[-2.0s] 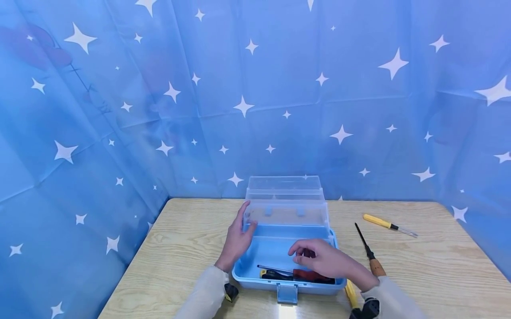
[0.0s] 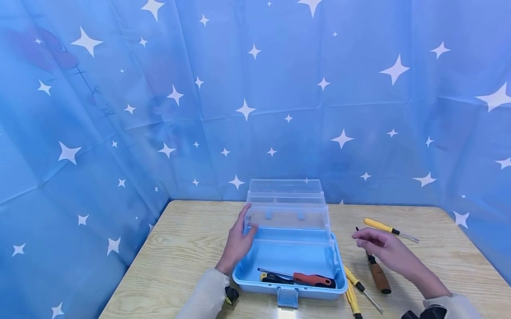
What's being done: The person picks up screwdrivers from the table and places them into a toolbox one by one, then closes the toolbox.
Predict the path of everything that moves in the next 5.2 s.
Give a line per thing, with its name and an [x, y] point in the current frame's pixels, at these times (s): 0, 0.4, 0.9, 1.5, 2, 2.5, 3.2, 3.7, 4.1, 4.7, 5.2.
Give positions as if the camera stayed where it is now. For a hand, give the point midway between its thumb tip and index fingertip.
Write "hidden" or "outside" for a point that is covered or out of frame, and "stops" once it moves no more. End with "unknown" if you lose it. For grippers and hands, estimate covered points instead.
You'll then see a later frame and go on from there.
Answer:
right hand: [361, 239] [369, 239] [376, 243] [378, 245] [376, 249] [374, 251] [372, 251] [371, 250] [372, 250] [374, 249] [377, 246]

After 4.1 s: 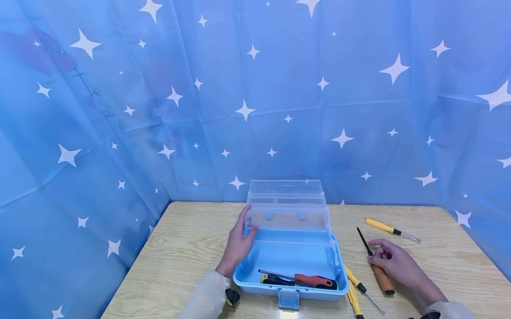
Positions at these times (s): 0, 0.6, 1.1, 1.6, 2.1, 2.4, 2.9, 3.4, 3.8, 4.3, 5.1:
wooden-handled screwdriver with black shaft: [374, 262] [373, 258] [375, 254] [377, 253] [377, 249] [378, 247] [378, 243] [373, 238] [369, 235] [365, 232] [357, 227]
right hand: [373, 251] [375, 250] [378, 247] [381, 244] [381, 242] [381, 239] [379, 234] [374, 231] [370, 228] [367, 225] [359, 219]

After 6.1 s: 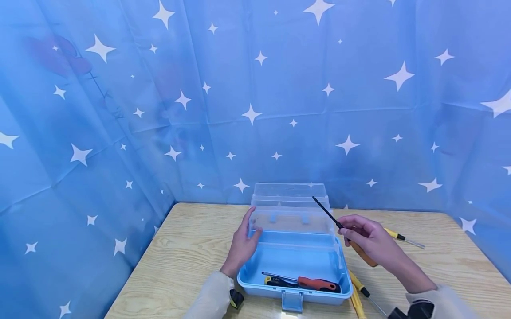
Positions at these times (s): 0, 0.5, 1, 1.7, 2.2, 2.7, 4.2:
wooden-handled screwdriver with black shaft: [344, 230] [330, 234] [318, 238] [308, 253] [302, 262] [301, 269] [298, 275]
right hand: [346, 226] [333, 232] [322, 238] [309, 252] [306, 262] [302, 270] [298, 275]

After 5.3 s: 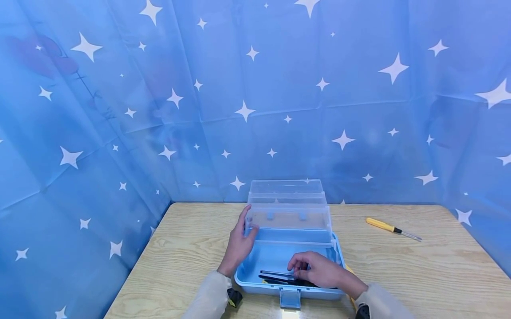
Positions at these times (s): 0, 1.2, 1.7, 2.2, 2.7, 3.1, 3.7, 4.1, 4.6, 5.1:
right hand: [297, 273] [297, 268] [299, 266] [307, 261] [325, 253] [346, 246] [364, 242] [359, 251] [357, 256] [356, 264]

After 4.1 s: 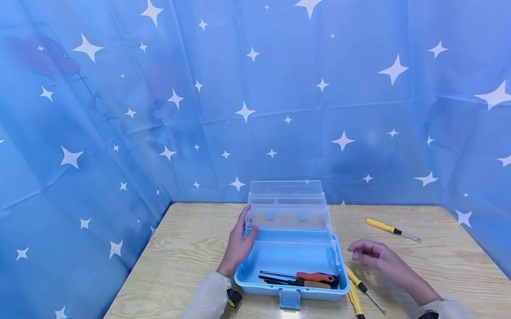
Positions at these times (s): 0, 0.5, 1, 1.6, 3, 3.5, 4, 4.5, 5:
yellow-handled screwdriver: [362, 286] [362, 286] [362, 286] [361, 285] [361, 276] [360, 275] [361, 272] [364, 268] [368, 264]
right hand: [359, 252] [357, 256] [356, 265] [353, 267] [356, 259] [356, 257] [358, 254] [359, 248] [362, 245]

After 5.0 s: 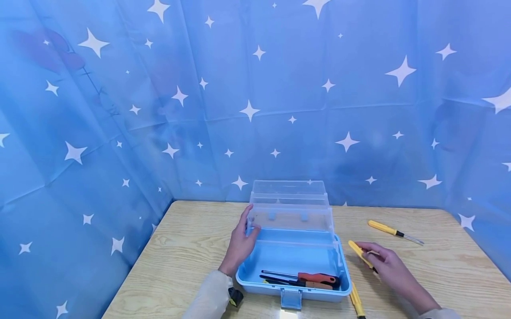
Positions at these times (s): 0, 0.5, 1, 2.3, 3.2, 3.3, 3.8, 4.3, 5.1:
yellow-handled screwdriver: [370, 266] [373, 263] [372, 258] [360, 239] [350, 224] [349, 222] [337, 209] [325, 202] [309, 200]
right hand: [365, 247] [367, 244] [365, 239] [354, 222] [343, 213] [342, 212] [332, 202] [321, 198] [304, 196]

